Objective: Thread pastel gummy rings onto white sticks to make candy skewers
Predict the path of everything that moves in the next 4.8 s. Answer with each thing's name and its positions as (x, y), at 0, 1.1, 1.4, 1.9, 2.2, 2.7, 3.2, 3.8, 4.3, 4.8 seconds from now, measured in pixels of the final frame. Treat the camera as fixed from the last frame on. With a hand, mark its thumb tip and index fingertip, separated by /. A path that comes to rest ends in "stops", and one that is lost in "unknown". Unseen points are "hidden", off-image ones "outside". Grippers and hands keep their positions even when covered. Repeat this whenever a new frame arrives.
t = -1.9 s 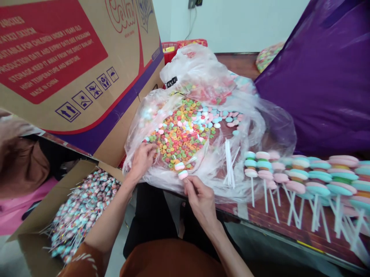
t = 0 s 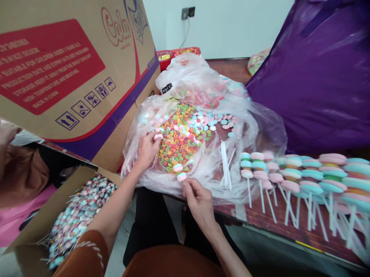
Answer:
pastel candy skewer: (180, 172) (190, 170) (189, 170) (182, 173) (183, 172) (184, 171) (181, 169) (180, 167) (275, 174) (276, 164)
pink marshmallow disc: (158, 137) hidden hidden (172, 153) (172, 153) (175, 156) (178, 159) (176, 159) (221, 156) (276, 153)
left hand: (160, 138)/(162, 136) (175, 161)/(178, 160) (173, 163)/(178, 162) (172, 153)/(172, 149) (175, 157)/(173, 149) (175, 158)/(176, 151) (174, 161)/(180, 156) (175, 161)/(176, 153) (174, 157)/(171, 149) (168, 154)/(171, 152)
right hand: (185, 182)/(182, 188) (194, 180)/(191, 189) (193, 181)/(191, 188) (188, 185)/(182, 184) (189, 184)/(183, 185) (189, 182)/(185, 187) (185, 180)/(184, 189) (185, 180)/(179, 181) (271, 187)/(260, 181) (264, 176)/(261, 170)

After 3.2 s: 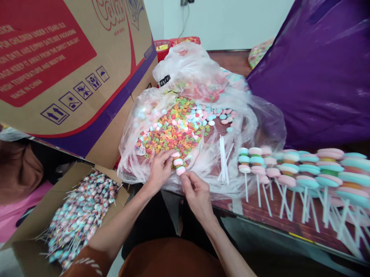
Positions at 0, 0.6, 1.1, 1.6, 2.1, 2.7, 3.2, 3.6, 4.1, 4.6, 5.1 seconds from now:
pastel candy skewer: (179, 165) (178, 163) (272, 169) (274, 159) stops
pink marshmallow disc: (176, 155) (174, 155) (220, 152) (275, 148) (270, 149) stops
white skewer stick: hidden hidden hidden hidden hidden hidden hidden (222, 143) (228, 147) (219, 150) (201, 159)
pink marshmallow disc: hidden hidden hidden hidden hidden hidden hidden (198, 136) (211, 157) (207, 156) (190, 148)
left hand: (172, 157)/(178, 152) (173, 157)/(174, 149) (172, 154)/(169, 145) (166, 150)/(169, 148) (173, 123)/(175, 124) (175, 126)/(177, 126) (190, 133)/(194, 137) (199, 137)/(197, 136) (217, 160)/(209, 158) (216, 160)/(208, 154) (197, 150)/(190, 146)
right hand: (183, 176)/(182, 185) (183, 176)/(177, 178) (269, 182)/(258, 177) (263, 172)/(259, 166) (229, 158)/(230, 152) (231, 157)/(233, 147) (230, 156)/(228, 147) (224, 153)/(217, 152) (217, 155)/(212, 157) (209, 158)/(205, 158) (210, 167)/(199, 160)

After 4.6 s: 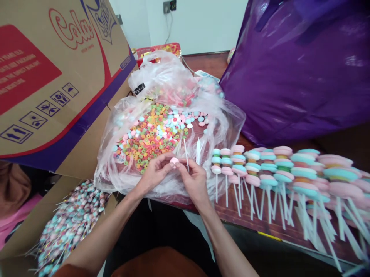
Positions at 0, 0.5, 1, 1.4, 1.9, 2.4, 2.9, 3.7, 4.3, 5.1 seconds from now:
white skewer stick: (186, 155) (171, 164) (168, 165) (163, 167) (170, 161) (171, 163) (171, 163) (166, 161) (160, 162) (156, 160)
pink marshmallow disc: (175, 162) (161, 154) (162, 157) (159, 158) (169, 159) (170, 161) (169, 161) (164, 159) (159, 159) (159, 162)
green gummy ring: hidden hidden hidden hidden hidden hidden hidden (157, 149) (151, 150) (156, 159)
left hand: (179, 165)/(177, 159) (165, 156)/(163, 151) (164, 159)/(165, 154) (160, 161)/(162, 155) (159, 155)/(165, 150) (157, 145)/(160, 142) (161, 141)/(165, 141) (160, 148)/(158, 147) (152, 147)/(157, 150) (156, 153)/(162, 157)
right hand: (177, 162)/(175, 163) (178, 172)/(170, 165) (176, 174)/(168, 170) (169, 174)/(162, 169) (172, 166)/(167, 165) (175, 169)/(170, 167) (175, 169)/(170, 168) (169, 167)/(164, 167) (165, 168)/(160, 168) (161, 165)/(158, 171)

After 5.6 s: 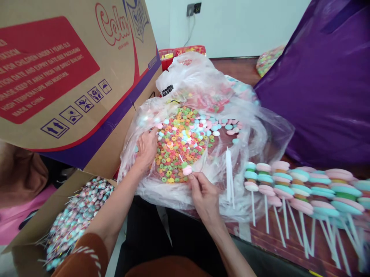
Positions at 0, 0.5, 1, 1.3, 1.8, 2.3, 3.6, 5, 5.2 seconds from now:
pink and blue marshmallow disc: hidden hidden (173, 158) (169, 155) (169, 155) (171, 155) (180, 167) stops
left hand: (156, 136)/(158, 130) (149, 144)/(155, 139) (172, 158)/(177, 156) (167, 153)/(169, 150) (169, 152)/(172, 152) (170, 158)/(175, 152) (176, 167)/(183, 163) (178, 157)/(175, 156) (177, 158)/(172, 157)

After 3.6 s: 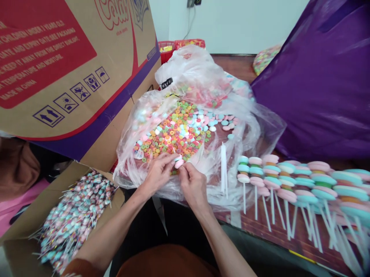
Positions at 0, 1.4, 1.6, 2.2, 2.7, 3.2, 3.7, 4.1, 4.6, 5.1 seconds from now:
red gummy ring: hidden (174, 150) (173, 152) (173, 157) (178, 155) (179, 154) (178, 153) (178, 153) (178, 154) (182, 152)
pale blue marshmallow disc: hidden hidden hidden hidden hidden hidden hidden (165, 140) (161, 140) (175, 154)
left hand: (174, 160)/(181, 156) (176, 149)/(173, 149) (175, 151)/(171, 150) (176, 157)/(169, 153) (174, 150)/(169, 148) (158, 132)/(162, 124) (157, 133)/(161, 131) (160, 141)/(166, 136) (160, 144)/(164, 139) (174, 155)/(177, 156)
right hand: (182, 167)/(179, 175) (188, 172)/(184, 178) (187, 172)/(182, 177) (183, 171)/(178, 174) (187, 172)/(183, 179) (188, 172)/(185, 178) (187, 172)/(184, 178) (187, 171)/(183, 177) (187, 172)/(183, 177) (190, 171)/(186, 174)

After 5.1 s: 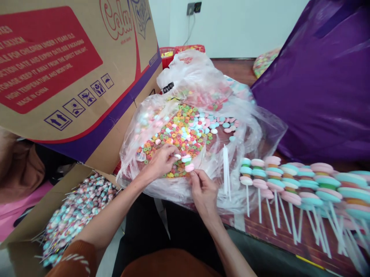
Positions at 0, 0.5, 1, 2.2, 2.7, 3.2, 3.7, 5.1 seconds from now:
white skewer stick: (188, 165) (184, 167) (182, 168) (184, 167) (312, 187) hidden hidden hidden
pink marshmallow disc: (189, 167) (185, 170) (183, 170) (186, 170) (312, 184) hidden hidden hidden
green gummy ring: (188, 163) (183, 165) (181, 166) (183, 166) hidden hidden hidden hidden
pink and blue marshmallow disc: (186, 158) (180, 161) (178, 161) (182, 163) (314, 174) hidden hidden hidden
red gummy ring: (184, 154) (178, 157) (176, 157) (180, 160) hidden hidden hidden hidden
pale blue marshmallow disc: (177, 156) (170, 149) (171, 151) (178, 157) (317, 163) hidden hidden hidden
white skewer stick: hidden hidden hidden hidden hidden hidden (219, 156) (177, 166)
left hand: (177, 157)/(179, 158) (171, 152)/(170, 146) (170, 154)/(173, 146) (176, 158)/(178, 152) (150, 140)/(153, 134) (146, 141)/(150, 138) (159, 144)/(162, 142) (158, 145)/(162, 142)
right hand: (192, 173)/(188, 175) (189, 175)/(184, 178) (186, 175)/(182, 180) (191, 174)/(186, 181) (307, 191)/(300, 186) (228, 170)/(226, 169) (222, 172)/(219, 169) (184, 175)/(179, 178)

